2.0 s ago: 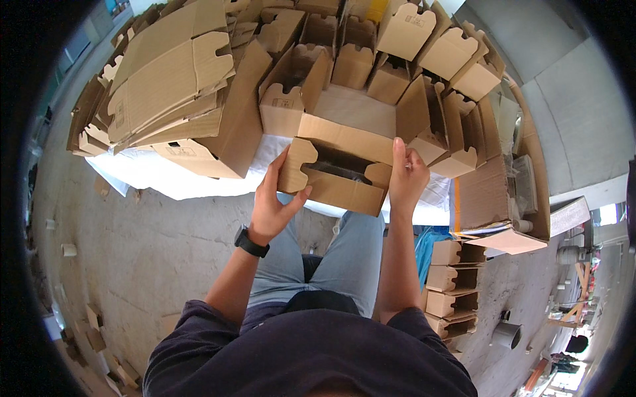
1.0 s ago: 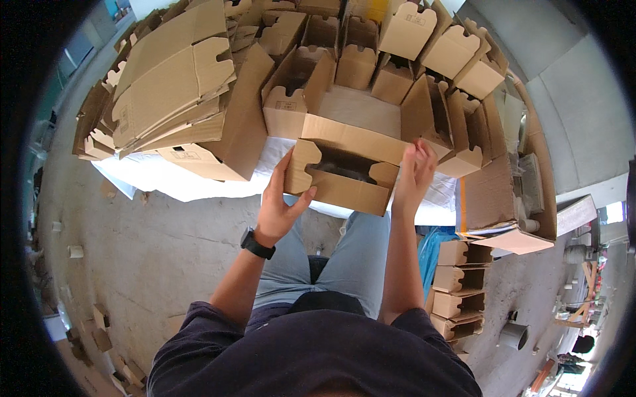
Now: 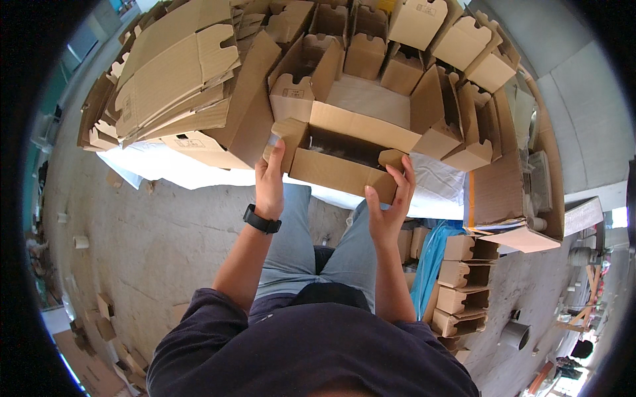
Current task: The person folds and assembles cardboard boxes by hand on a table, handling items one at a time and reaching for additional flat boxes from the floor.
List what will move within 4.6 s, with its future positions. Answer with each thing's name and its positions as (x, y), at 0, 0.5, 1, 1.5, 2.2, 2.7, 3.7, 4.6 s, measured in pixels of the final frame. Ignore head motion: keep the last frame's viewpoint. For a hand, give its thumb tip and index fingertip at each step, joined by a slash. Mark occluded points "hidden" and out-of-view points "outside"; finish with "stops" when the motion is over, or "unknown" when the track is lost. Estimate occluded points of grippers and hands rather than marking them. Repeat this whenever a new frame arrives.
open-ended cardboard box with notched flaps: (343, 151) (344, 150) (343, 151) (343, 151) (343, 155) (346, 154) (351, 165) (365, 168)
left hand: (275, 142)/(287, 142) (283, 147)/(294, 140) (281, 146)/(293, 139) (281, 150)/(292, 143) (280, 149)/(292, 140) (278, 149)/(290, 140) (270, 187)/(282, 154) (315, 203)/(315, 177)
right hand: (368, 188)/(390, 169) (367, 190)/(389, 169) (363, 191)/(390, 169) (364, 200)/(396, 172) (391, 214)/(388, 198) (405, 191)/(393, 183) (407, 196)/(415, 194) (381, 203)/(419, 168)

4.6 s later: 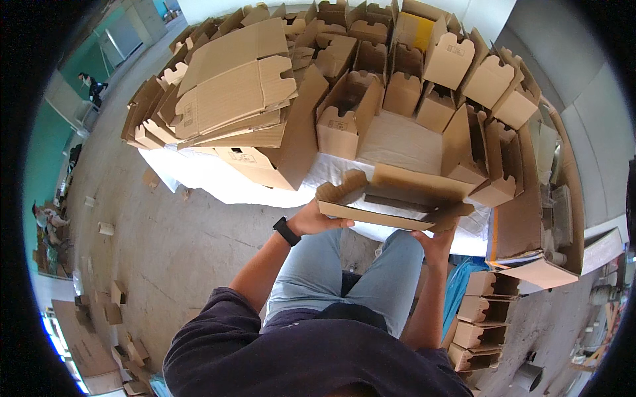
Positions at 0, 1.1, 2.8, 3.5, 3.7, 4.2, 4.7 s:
open-ended cardboard box with notched flaps: (397, 198) (212, 49) (215, 68) (208, 72) (208, 72) (213, 73) (235, 51)
stack of flattened cardboard boxes: (234, 89) (234, 89) (234, 89) (234, 89) (234, 89) (229, 85) (245, 67)
left hand: (349, 227)/(351, 203) (197, 74)/(210, 63) (228, 154)/(247, 144) (213, 157)/(218, 147) (212, 150)/(215, 141) (206, 144)/(220, 126) (183, 142)/(219, 120)
right hand: (409, 232)/(446, 202) (404, 214)/(413, 193) (260, 82)/(250, 67) (228, 120)/(224, 84) (225, 136)/(221, 87) (245, 101)/(231, 83) (281, 83)/(261, 68)

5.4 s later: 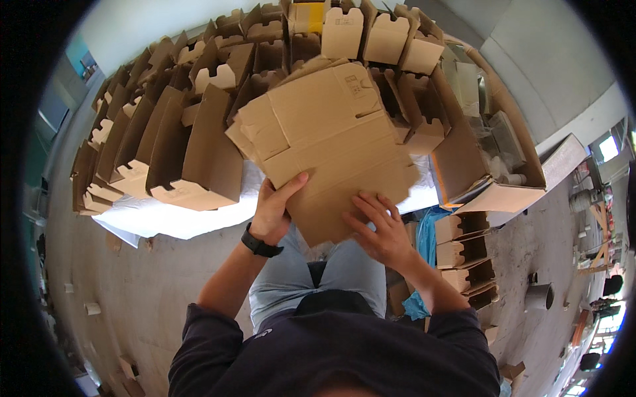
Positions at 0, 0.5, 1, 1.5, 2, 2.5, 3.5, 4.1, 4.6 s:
stack of flattened cardboard boxes: (326, 149) (339, 151) (337, 148) (335, 147) (330, 152) (328, 197) (422, 266) (417, 254) (410, 249)
brown cardboard box with tabbed flaps: hidden (469, 277) (469, 277) (469, 277) (469, 277) (469, 277) (469, 277) (470, 278) (492, 280)
brown cardboard box with tabbed flaps: hidden (471, 301) (471, 301) (471, 301) (471, 301) (471, 301) (471, 301) (481, 297) (505, 301)
left hand: (303, 176)/(300, 160) (299, 191)/(294, 162) (305, 182)/(295, 157) (302, 174)/(300, 166) (288, 175)/(285, 161) (256, 201)/(259, 173) (381, 263)/(377, 238) (372, 252)/(367, 234) (366, 247)/(358, 229)
right hand: (361, 233)/(351, 217) (383, 185)/(416, 137) (360, 178)/(384, 153) (365, 172)/(376, 153) (351, 173)/(366, 153) (338, 260)/(364, 219) (469, 298)/(467, 296) (474, 292)/(479, 295) (497, 304)/(506, 303)

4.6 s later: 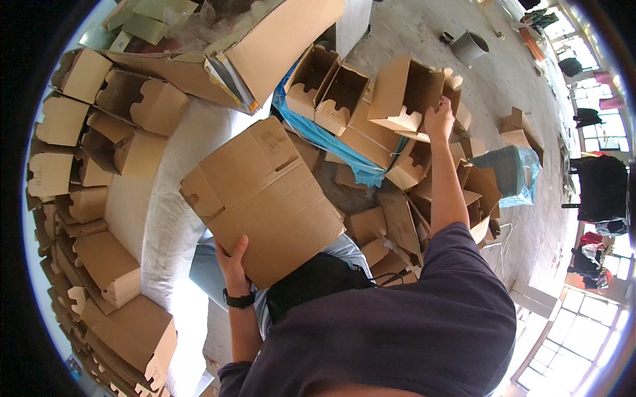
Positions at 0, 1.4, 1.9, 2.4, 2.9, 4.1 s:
stack of flattened cardboard boxes: (264, 200) (217, 264) (214, 296) (216, 293) (216, 286) (439, 106)
brown cardboard box with tabbed flaps: (399, 94) (253, 191) (107, 253) (110, 242) (126, 239) (126, 239)
brown cardboard box with tabbed flaps: (437, 97) (108, 135) (68, 200) (75, 224) (92, 220) (92, 220)
left hand: (243, 238)/(228, 225) (217, 302)/(206, 291) (220, 328)/(210, 321) (220, 327)/(210, 319) (226, 329)/(212, 320) (243, 284)/(226, 254)
right hand: (432, 107)/(441, 97) (209, 144)/(177, 120) (94, 209)/(76, 220) (90, 220)/(82, 232) (175, 249)/(155, 232) (452, 137)/(451, 126)

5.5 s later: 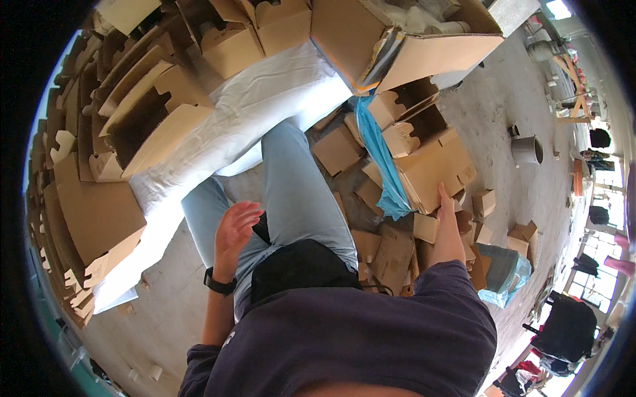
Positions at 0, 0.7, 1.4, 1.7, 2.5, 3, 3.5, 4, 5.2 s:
brown cardboard box with tabbed flaps: (159, 121) (159, 121) (159, 121) (159, 121) (190, 203) (193, 188) (192, 185) (172, 190) (211, 200)
left hand: (250, 228)/(247, 202) (239, 225)/(238, 201) (188, 215)/(184, 203) (203, 224)/(197, 212) (203, 235)/(147, 214) (177, 236)/(180, 210) (173, 227)/(200, 200) (193, 246)/(139, 224) (208, 244)/(151, 218)
right hand: (438, 183)/(442, 186) (442, 178)/(459, 189) (399, 125)/(422, 109) (204, 141)/(179, 111) (220, 219)/(213, 227) (241, 181)/(239, 124) (221, 211)/(215, 152) (239, 159)/(232, 114) (259, 146)/(248, 121)

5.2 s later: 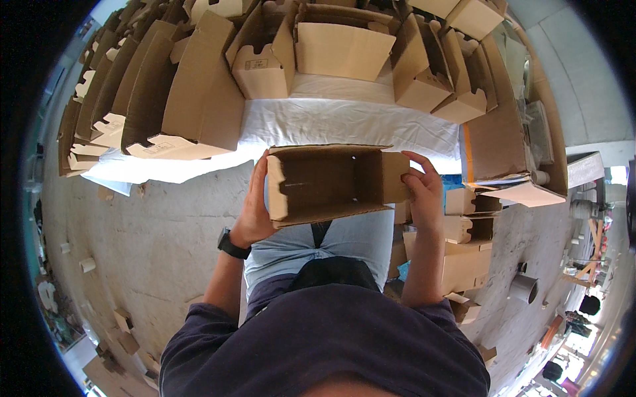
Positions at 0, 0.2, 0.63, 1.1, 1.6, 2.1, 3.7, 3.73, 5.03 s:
brown cardboard box with tabbed flaps: (333, 184) (333, 183) (343, 184) (344, 191) (342, 188) (339, 188) (353, 193) (359, 195) (390, 298)
left hand: (299, 215)/(268, 153) (306, 228)/(272, 157) (312, 228)/(295, 169) (313, 227)/(290, 164) (312, 226)/(284, 160) (309, 224)/(277, 158) (285, 196)/(291, 171) (292, 195)/(296, 169) (387, 360)/(509, 329)
right hand: (404, 176)/(405, 152) (408, 171)/(409, 151) (388, 183)/(400, 151) (386, 191)/(402, 167) (401, 190)/(396, 175) (414, 203)/(394, 168) (393, 241)/(406, 200) (396, 241)/(408, 204) (384, 309)/(412, 295)

